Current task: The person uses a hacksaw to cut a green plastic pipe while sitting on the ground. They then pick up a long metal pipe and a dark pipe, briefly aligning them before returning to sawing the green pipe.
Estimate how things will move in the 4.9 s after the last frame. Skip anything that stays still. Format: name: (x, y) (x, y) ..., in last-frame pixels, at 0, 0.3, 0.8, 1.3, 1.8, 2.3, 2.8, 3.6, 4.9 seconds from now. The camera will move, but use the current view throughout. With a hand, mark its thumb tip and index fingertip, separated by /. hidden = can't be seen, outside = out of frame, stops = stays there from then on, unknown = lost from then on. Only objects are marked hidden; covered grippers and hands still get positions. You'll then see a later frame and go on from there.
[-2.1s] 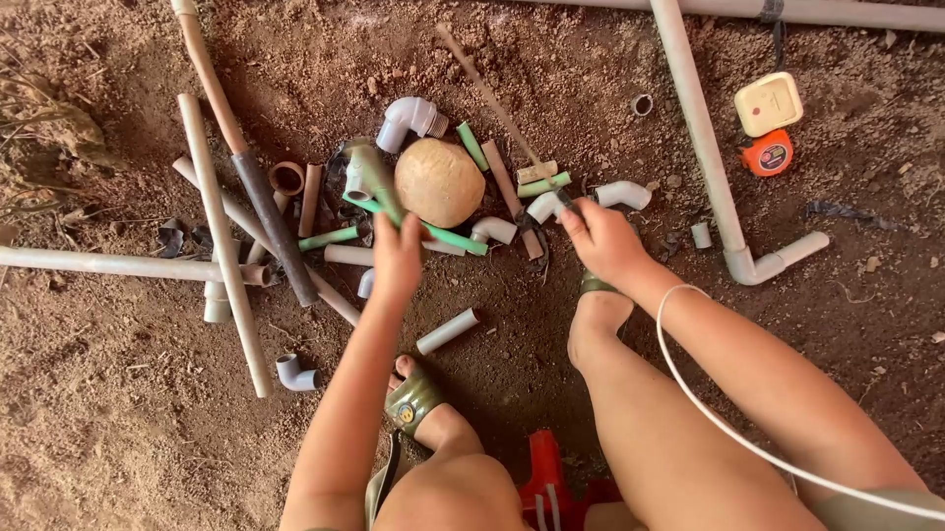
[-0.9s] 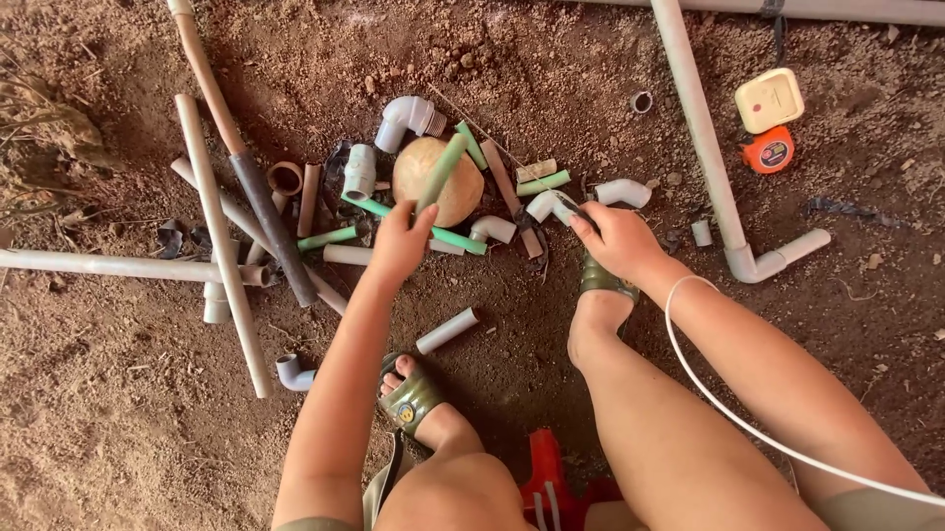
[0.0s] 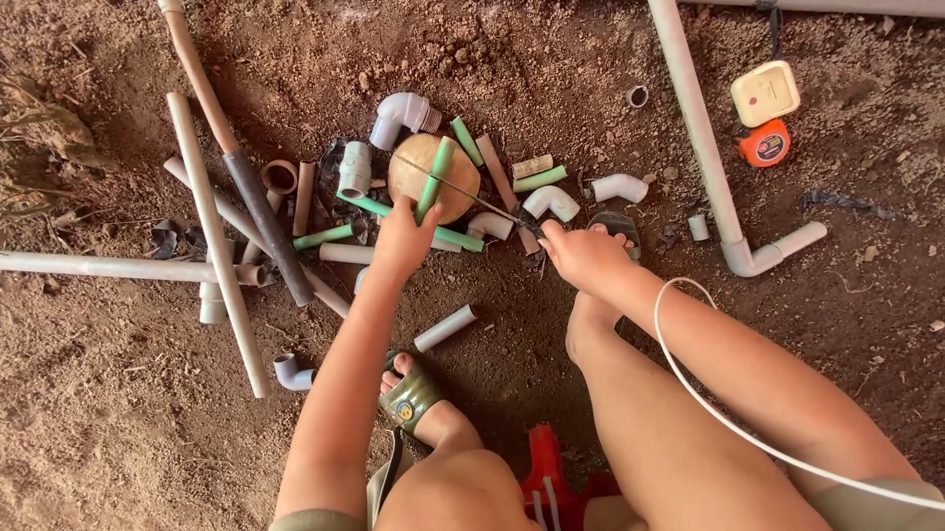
hacksaw blade with black handle: (475, 199) (472, 195) (468, 201) (467, 191) (480, 203) (482, 202) (445, 186) (503, 210) (459, 190)
left hand: (439, 205)/(419, 213) (438, 198)/(418, 215) (431, 203)/(410, 213) (420, 218)/(412, 208) (435, 195)/(417, 216) (434, 193)/(416, 218) (430, 193)/(408, 212) (434, 194)/(408, 212) (446, 201)/(423, 221)
right hand: (547, 245)/(553, 245) (548, 230)/(561, 233) (545, 253)/(546, 250) (532, 226)/(534, 220) (531, 234)/(535, 230) (543, 245)/(548, 241) (506, 225)/(512, 223) (573, 248)/(577, 241) (507, 228)/(519, 232)

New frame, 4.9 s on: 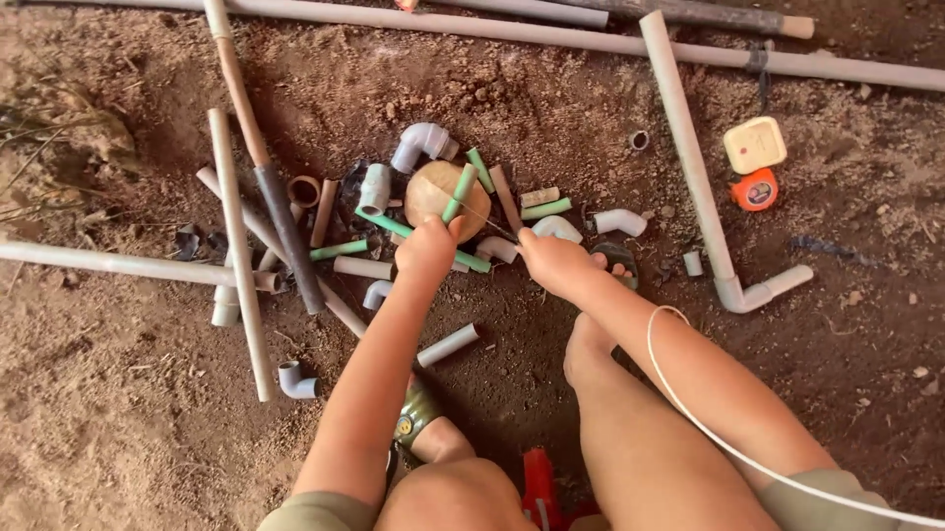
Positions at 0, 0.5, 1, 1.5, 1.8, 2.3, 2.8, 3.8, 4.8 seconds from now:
hacksaw blade with black handle: (472, 211) (509, 234) (493, 224) (506, 229) (532, 245) (531, 244) (492, 226) (525, 242) (549, 252)
left hand: (459, 221)/(436, 239) (467, 222)/(441, 238) (463, 223)/(440, 241) (462, 218)/(439, 240) (462, 220)/(441, 244) (461, 222)/(442, 245) (459, 223)/(440, 248) (459, 220)/(438, 243) (473, 241)/(445, 253)
right hand: (516, 249)/(527, 253) (560, 277)/(578, 280) (541, 263)/(552, 264) (558, 263)/(568, 263) (593, 286)/(593, 264) (591, 281)/(595, 269) (546, 265)/(554, 266) (577, 273)/(585, 288) (613, 290)/(627, 308)

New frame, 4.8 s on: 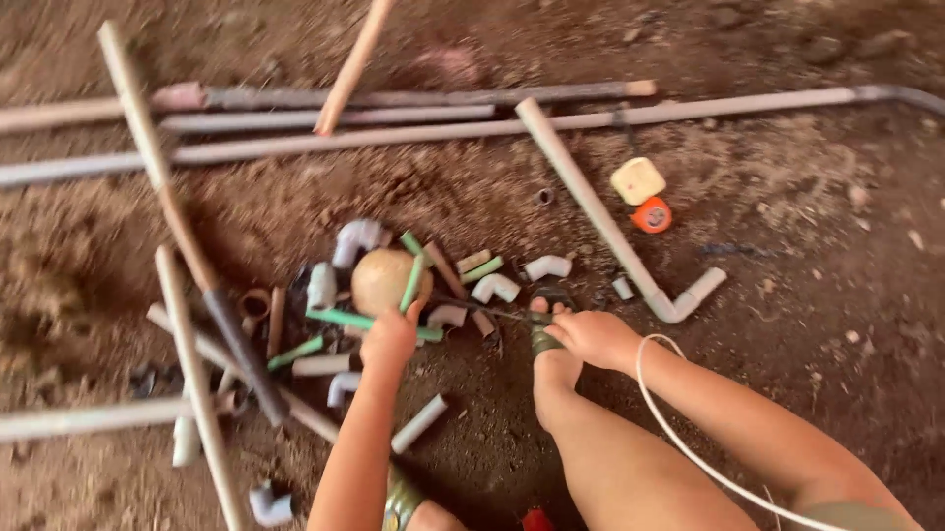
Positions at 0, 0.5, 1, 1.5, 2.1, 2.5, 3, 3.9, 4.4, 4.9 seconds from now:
short green plastic pipe: (411, 288) (392, 308) (378, 306) (367, 304) (354, 312) (346, 322) (323, 341) (280, 383) (319, 392) (349, 328)
hacksaw blade with black handle: (487, 308) (485, 273) (554, 249) (554, 249) (554, 249) (554, 249) (554, 249) (554, 249) (545, 245) (546, 246)
pale yellow digital timer: (636, 180) (636, 180) (636, 180) (638, 181) (666, 169) (670, 175) (655, 170) (663, 171) stops
left hand: (421, 314)/(398, 331) (383, 305)/(399, 330) unknown
right hand: (548, 329)/(567, 343) (563, 308)/(580, 314) (615, 258)/(617, 247) (630, 198)/(639, 179) (675, 166)/(678, 160) (676, 174)/(681, 168) (652, 174)/(671, 141) (594, 285)/(600, 259) (582, 279)/(582, 260) (591, 290)/(584, 275)

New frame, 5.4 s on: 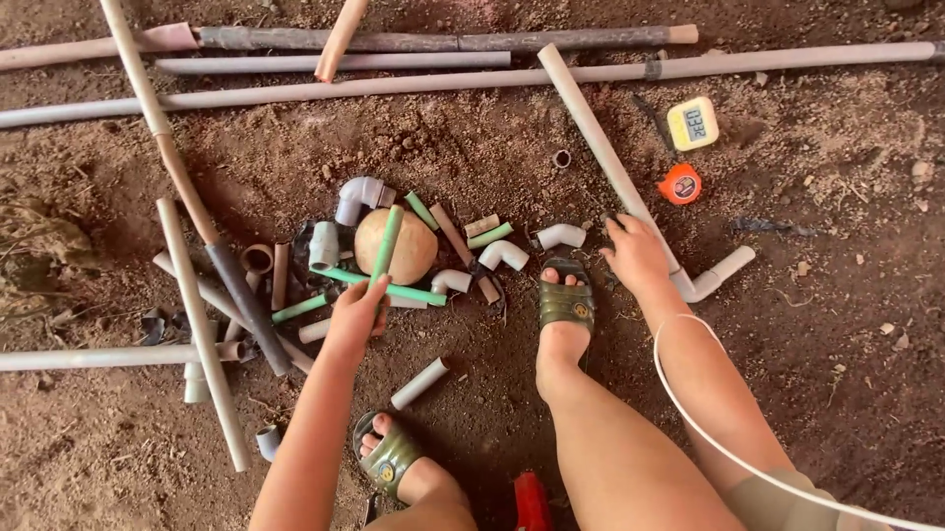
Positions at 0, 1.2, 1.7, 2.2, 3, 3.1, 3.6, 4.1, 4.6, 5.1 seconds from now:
short green plastic pipe: (384, 254) (386, 245) (395, 244) (394, 243) (399, 244) (395, 243) (395, 243) (392, 243) (392, 236) (391, 233)
hacksaw blade with black handle: (579, 201) (553, 202) (471, 227) (420, 244) (430, 247) (417, 243) (468, 259) (449, 250) (453, 256) (423, 242)
left hand: (384, 278)/(388, 283) (396, 273)/(392, 278) (399, 272)/(385, 289) (398, 268)/(381, 288) (400, 267)/(392, 290) (398, 264)/(391, 290) stops
right hand: (605, 248)/(609, 221) (596, 237)/(602, 231) (508, 257)/(515, 255) (465, 266)/(482, 267) (469, 272)/(489, 277) (449, 265)/(470, 274) (508, 285)/(522, 283) (507, 276)/(523, 276) (495, 286)/(514, 288) (471, 270)/(491, 276)

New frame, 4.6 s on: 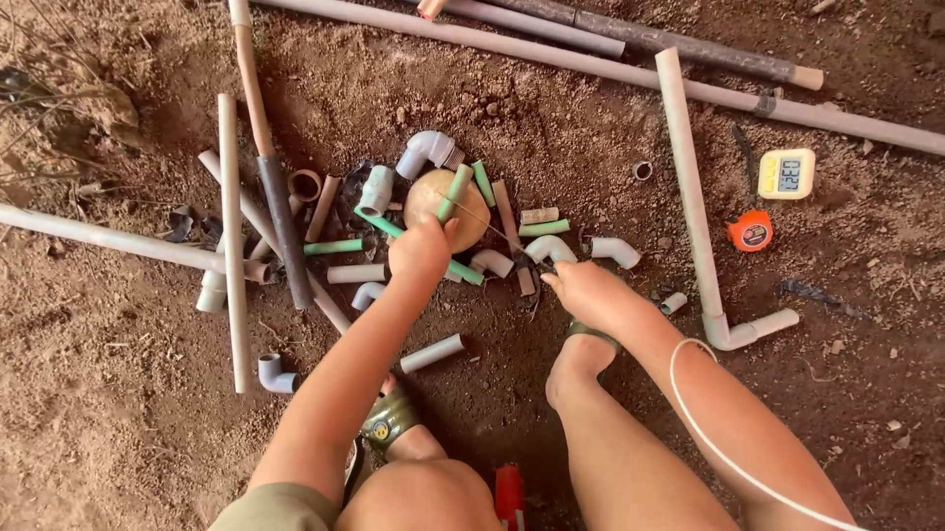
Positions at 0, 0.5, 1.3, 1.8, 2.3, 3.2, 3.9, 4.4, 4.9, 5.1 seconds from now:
hacksaw blade with black handle: (505, 237) (477, 215) (514, 249) (468, 214) (536, 255) (527, 248) (529, 245) (535, 244) stops
right hand: (548, 282)/(563, 289) (526, 258)/(542, 270) (556, 293)/(569, 298) (506, 246)/(525, 267) (592, 304)/(602, 301) (572, 287)/(581, 289) (580, 286)/(586, 282) (595, 287)/(600, 274) (591, 282)/(602, 253) (591, 281)/(600, 252)

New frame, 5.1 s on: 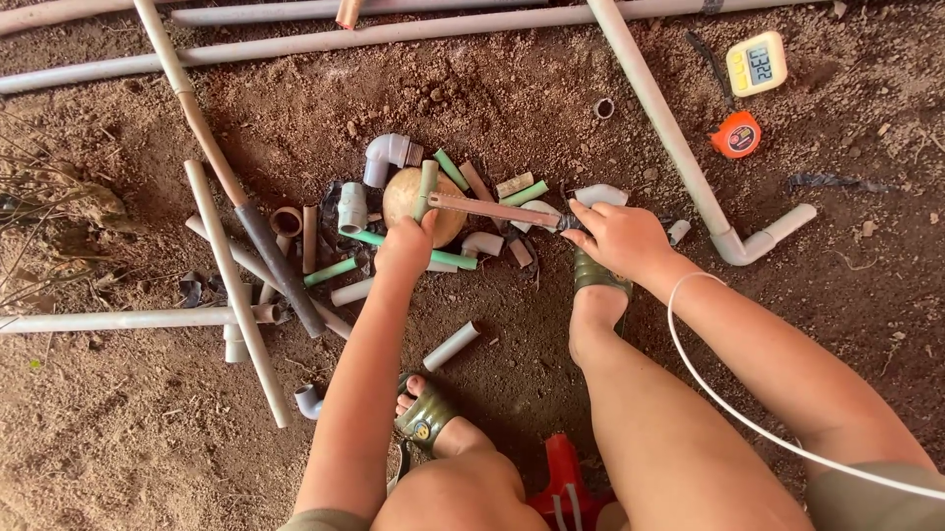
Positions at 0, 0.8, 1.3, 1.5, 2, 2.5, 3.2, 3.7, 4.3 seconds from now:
short green plastic pipe: (425, 195) (424, 195) (426, 193) (428, 197) (438, 218) (425, 200) (418, 198) (417, 204) (425, 202)
hacksaw blade with black handle: (505, 211) (510, 204) (522, 202) (508, 193) (458, 218) (445, 220) (439, 214) (456, 219) (490, 213)
left hand: (439, 218)/(415, 239) (438, 218)/(414, 240) (437, 218)/(412, 236) (437, 225)/(418, 244) (436, 249)/(416, 253) (422, 243)/(406, 227) (412, 239)/(394, 228) (421, 240)/(402, 247) (422, 233)/(412, 247)
right hand: (567, 235)/(571, 204) (570, 233)/(575, 201) (579, 231)/(584, 203) (553, 235)/(563, 213) (500, 242)/(509, 245) (484, 244)/(496, 238) (475, 233)/(494, 248) (495, 239)/(516, 249) (548, 243)/(565, 243)

